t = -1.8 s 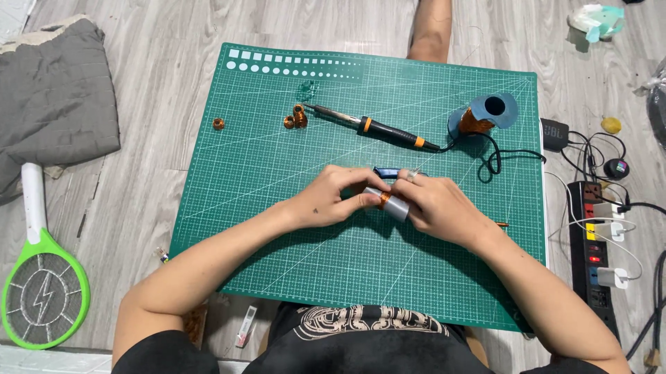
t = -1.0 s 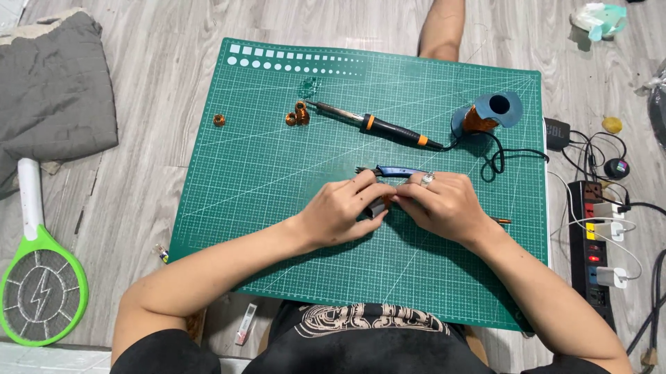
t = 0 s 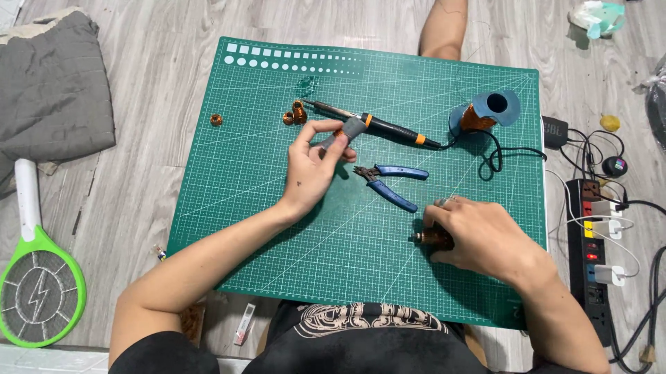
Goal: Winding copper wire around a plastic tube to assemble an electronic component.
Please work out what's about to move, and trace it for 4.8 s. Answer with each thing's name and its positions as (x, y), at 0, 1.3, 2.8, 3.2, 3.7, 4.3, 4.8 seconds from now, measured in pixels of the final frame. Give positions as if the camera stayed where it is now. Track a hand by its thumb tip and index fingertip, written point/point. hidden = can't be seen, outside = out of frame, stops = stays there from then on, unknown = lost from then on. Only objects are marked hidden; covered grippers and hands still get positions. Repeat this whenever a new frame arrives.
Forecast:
gray plastic tube with copper coil: (341, 136) (276, 97) (377, 187) (379, 208) (369, 175) (369, 180) (378, 189)
motor armature with copper windings: (450, 239) (446, 187) (483, 226) stops
left hand: (344, 140)/(344, 128) (256, 83)/(279, 80) (375, 198)/(383, 179) (376, 223)/(397, 180) (370, 191)/(373, 168) (365, 198)/(368, 174) (369, 196)/(378, 170)
right hand: (437, 255)/(430, 221) (442, 198)/(437, 177) (401, 207)/(397, 199) (395, 200)/(404, 195) (395, 214)/(379, 197) (396, 210)/(383, 200) (405, 203)/(401, 194)

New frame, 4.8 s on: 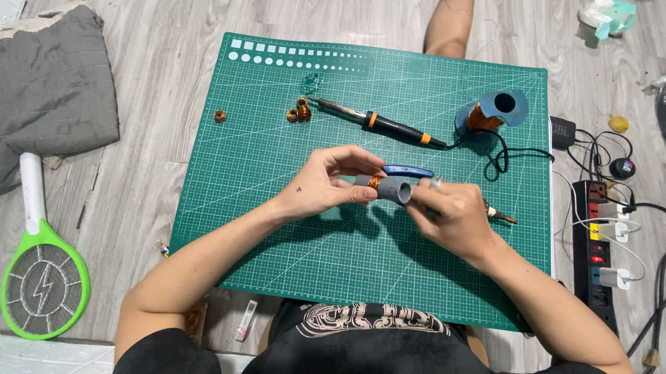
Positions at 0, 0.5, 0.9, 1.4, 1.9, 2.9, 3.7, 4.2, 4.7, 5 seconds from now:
gray plastic tube with copper coil: (382, 187) (382, 190) (377, 170) (382, 176) (382, 219) (382, 177) (388, 187) (380, 188) (379, 184) (373, 181)
motor armature with copper windings: (487, 210) (487, 210) (487, 210) (487, 210) (487, 210) (487, 210) (487, 210) (463, 217) (443, 223) (430, 209)
left hand: (373, 194)/(382, 168) (379, 205)/(387, 178) (376, 182)/(382, 160) (369, 173)/(388, 168) (383, 225)/(393, 189) (383, 192)/(387, 167) (386, 184)/(398, 168) (393, 198)/(391, 181) (388, 190)/(391, 179) (372, 170)/(390, 167)
right hand: (409, 202)/(405, 193) (387, 203)/(391, 194) (394, 204)/(385, 188) (406, 192)/(390, 183) (395, 191)/(391, 179) (399, 196)/(391, 188) (389, 201)/(409, 210) (395, 218)/(408, 202) (431, 236)/(433, 208) (426, 222)/(419, 196)

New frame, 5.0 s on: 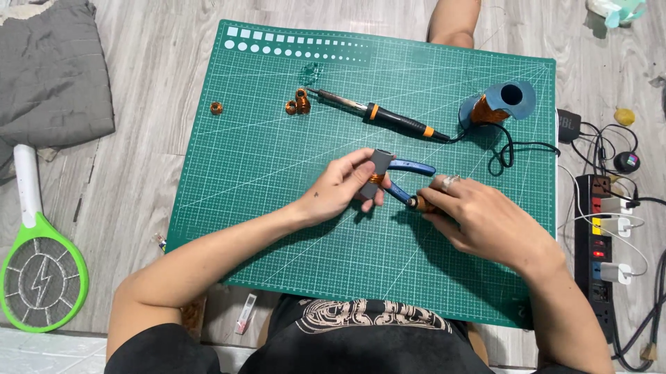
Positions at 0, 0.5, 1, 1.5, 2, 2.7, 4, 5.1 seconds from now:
gray plastic tube with copper coil: (375, 176) (353, 162) (378, 216) (367, 199) (357, 187) (345, 172) (351, 178) (347, 207)
motor armature with copper windings: (434, 207) (431, 183) (435, 179) (429, 177) (415, 189) (408, 201) (443, 194) (454, 162)
left hand: (373, 165)/(392, 162) (376, 171)/(381, 163) (380, 225)/(400, 201) (384, 218)/(390, 199) (373, 192)/(379, 176) (365, 180)/(387, 145) (352, 180)/(370, 159) (354, 217)/(374, 216)
right hand: (429, 219)/(421, 192) (417, 191)/(414, 151) (413, 186)/(424, 150) (416, 178)/(419, 156) (409, 203)/(402, 164) (399, 216)/(393, 175) (425, 198)/(460, 172) (438, 167)/(457, 134)

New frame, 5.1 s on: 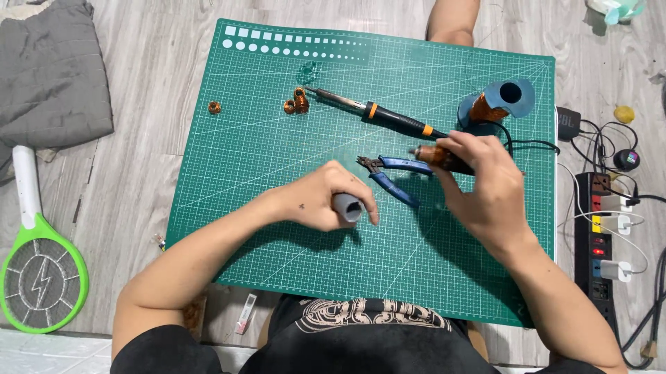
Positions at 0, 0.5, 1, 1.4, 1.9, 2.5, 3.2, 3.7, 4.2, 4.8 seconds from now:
gray plastic tube with copper coil: (346, 207) (350, 187) (333, 163) (255, 92) (180, 62) (358, 193) (344, 184) (361, 200) (353, 182) (337, 169)
motor armature with copper windings: (451, 160) (419, 193) (443, 158) (473, 148) (479, 146) (406, 191) (408, 189) (406, 192) (417, 180) (431, 172)
left hand: (352, 216)/(372, 215) (344, 190)/(367, 170) (352, 172)/(373, 163) (278, 89)/(279, 75) (209, 57)/(209, 50) (390, 213)/(390, 175) (343, 190)/(363, 183) (394, 210)/(388, 184) (387, 209)/(386, 150) (349, 180)/(358, 145)
right hand: (436, 166)/(454, 133) (402, 205)/(411, 170) (426, 165)/(444, 130) (452, 151)/(479, 119) (462, 149)/(482, 116) (395, 200)/(399, 169) (399, 199)/(388, 176) (396, 206)/(398, 179) (406, 194)/(416, 165) (419, 184)/(430, 156)

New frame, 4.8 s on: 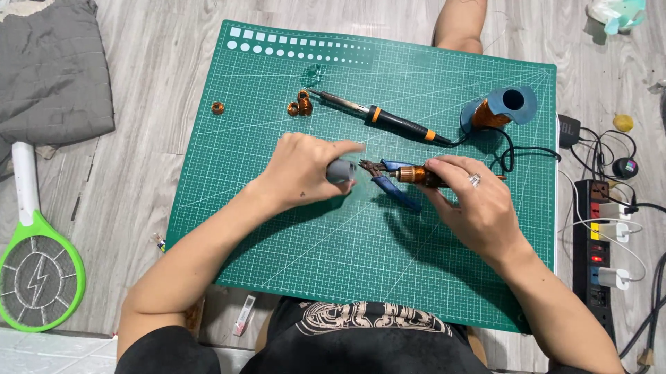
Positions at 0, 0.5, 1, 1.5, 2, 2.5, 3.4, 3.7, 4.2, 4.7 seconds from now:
gray plastic tube with copper coil: (339, 171) (362, 200) (303, 122) (287, 97) (374, 189) (380, 194) (384, 199) (376, 179) (374, 171) (390, 222)
motor armature with copper windings: (434, 177) (409, 197) (457, 172) (461, 172) (474, 175) stops
left hand: (351, 183)/(361, 148) (391, 214)/(389, 184) (336, 144)/(332, 124) (289, 93)/(293, 82) (370, 196)/(380, 178) (379, 206)/(384, 186) (387, 215)/(394, 189) (378, 194)/(383, 166) (374, 182)/(383, 164) (383, 231)/(406, 213)
right hand: (421, 188)/(433, 161) (397, 212)/(400, 183) (440, 181)/(450, 144) (454, 183)/(459, 148) (386, 228)/(395, 158) (393, 209)/(398, 181) (404, 204)/(401, 189) (398, 206)/(391, 204) (417, 203)/(397, 192) (411, 196)/(413, 190)

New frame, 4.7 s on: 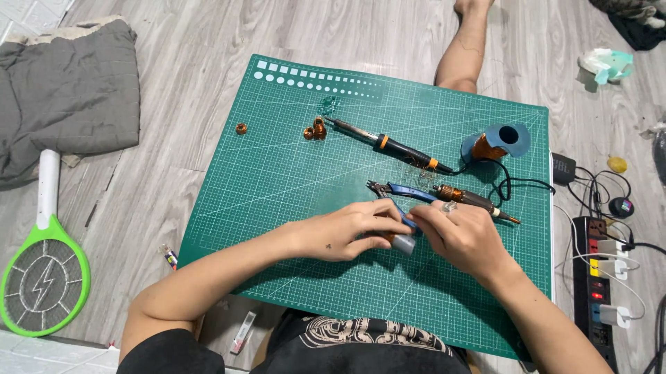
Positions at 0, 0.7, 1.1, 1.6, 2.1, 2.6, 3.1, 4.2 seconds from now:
gray plastic tube with copper coil: (395, 240) (383, 195) (398, 235) (385, 205) (398, 225) (391, 207) (396, 220) (355, 179)
blue-handled wire cutters: (401, 197) (401, 197) (401, 197) (401, 197) (401, 197) (401, 197) (401, 197) (405, 217)
left hand: (389, 249)/(411, 233) (383, 210)/(389, 188) (386, 240)/(400, 226) (387, 218)/(398, 200) (384, 230)/(397, 208) (383, 228)/(394, 209) (385, 225)/(394, 209) (367, 186)/(367, 180)
right hand: (416, 218)/(418, 212) (405, 229)/(392, 203) (411, 225)/(402, 212) (400, 223)/(398, 211) (413, 219)/(409, 207) (393, 225)/(397, 213) (404, 224)/(400, 207) (397, 220)/(412, 215)

